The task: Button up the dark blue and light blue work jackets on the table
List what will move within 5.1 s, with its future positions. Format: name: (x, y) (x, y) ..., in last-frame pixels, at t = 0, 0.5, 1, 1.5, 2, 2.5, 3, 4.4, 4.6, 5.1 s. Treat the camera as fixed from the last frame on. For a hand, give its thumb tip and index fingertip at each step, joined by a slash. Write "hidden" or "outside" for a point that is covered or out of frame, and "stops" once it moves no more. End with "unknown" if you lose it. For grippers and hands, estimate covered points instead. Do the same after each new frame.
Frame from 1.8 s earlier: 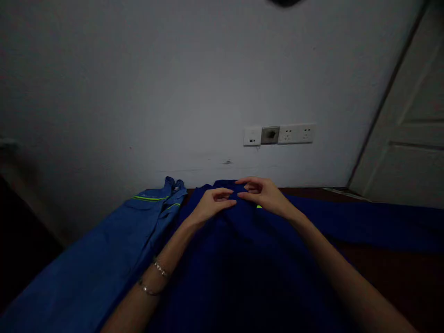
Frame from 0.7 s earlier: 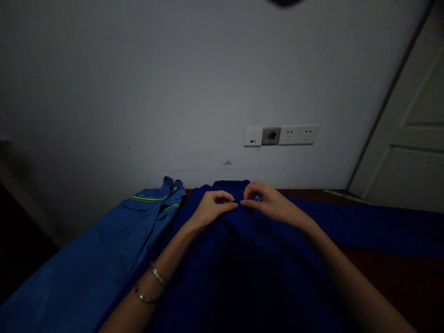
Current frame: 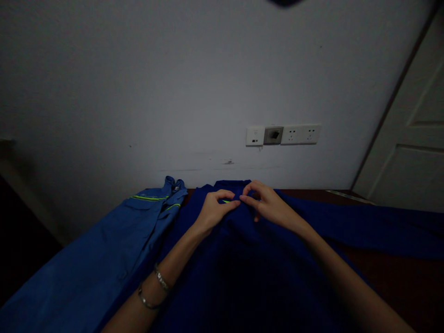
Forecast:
right hand: (242, 197)/(243, 198) (243, 194)/(243, 194) (243, 200)/(239, 195) (241, 196)/(239, 196) (237, 192)/(238, 193) (238, 192)/(239, 193) (237, 195)/(238, 196) (238, 199)/(238, 194) (239, 198)/(237, 199) (239, 202)/(239, 207)

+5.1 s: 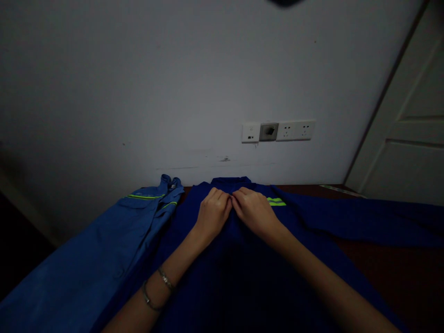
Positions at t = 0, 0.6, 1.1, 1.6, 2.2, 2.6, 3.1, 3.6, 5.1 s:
left hand: (231, 201)/(231, 203) (228, 199)/(233, 200) (229, 200)/(231, 200) (227, 201)/(231, 201) (228, 202)/(232, 202) (228, 202)/(231, 202) (228, 197)/(229, 196) (229, 194)/(231, 194) (235, 195)/(235, 195)
right hand: (235, 198)/(235, 203) (235, 194)/(233, 198) (234, 195)/(233, 201) (234, 197)/(231, 201) (234, 196)/(232, 201) (234, 197)/(231, 201) (238, 194)/(234, 186) (239, 196)/(234, 187) (237, 188)/(236, 189)

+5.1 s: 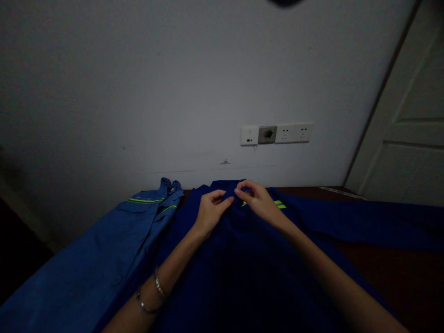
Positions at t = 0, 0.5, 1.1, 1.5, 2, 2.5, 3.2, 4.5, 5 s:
left hand: (235, 199)/(234, 198) (233, 197)/(232, 199) (228, 202)/(229, 200) (236, 211)/(239, 202) (231, 198)/(235, 197) (228, 199)/(232, 200) (234, 205)/(239, 203) (233, 205)/(236, 207) (233, 206)/(236, 208)
right hand: (237, 191)/(236, 192) (237, 193)/(236, 193) (230, 194)/(227, 197) (236, 189)/(239, 188) (234, 194)/(234, 190) (234, 200)/(236, 191) (240, 198)/(238, 191) (242, 200)/(240, 201) (239, 202)/(239, 203)

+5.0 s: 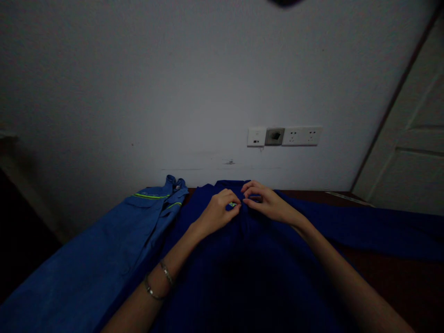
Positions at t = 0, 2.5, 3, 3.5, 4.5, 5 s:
left hand: (240, 206)/(242, 208) (190, 175)/(186, 175) (211, 204)/(215, 200) (203, 207)/(208, 208) (228, 214)/(229, 215) (236, 212)/(233, 216)
right hand: (245, 202)/(245, 203) (265, 189)/(260, 191) (252, 208)/(248, 204) (253, 214)/(249, 209) (238, 207)/(235, 206) (237, 210)/(235, 208)

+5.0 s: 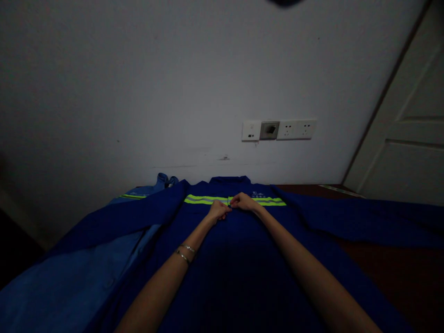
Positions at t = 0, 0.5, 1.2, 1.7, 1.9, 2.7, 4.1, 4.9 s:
left hand: (232, 210)/(229, 213) (230, 209)/(230, 210) (230, 207)/(228, 210) (228, 208)/(226, 210) (228, 208)/(225, 212) (229, 203)/(227, 207) (229, 205)/(232, 206) (226, 203)/(228, 203)

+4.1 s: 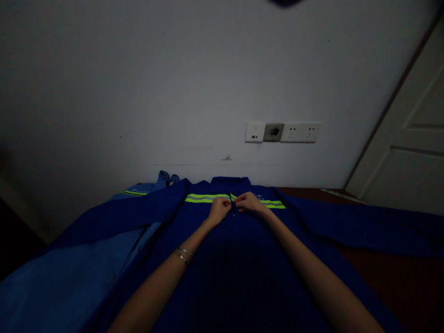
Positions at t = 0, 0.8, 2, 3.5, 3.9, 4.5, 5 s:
left hand: (230, 206)/(232, 207) (227, 203)/(229, 203) (186, 210)/(186, 212) (195, 205)/(190, 208) (199, 202)/(194, 206) (195, 201)/(195, 204) (199, 208)/(202, 207)
right hand: (237, 206)/(233, 203) (238, 202)/(239, 204) (204, 210)/(205, 214) unknown

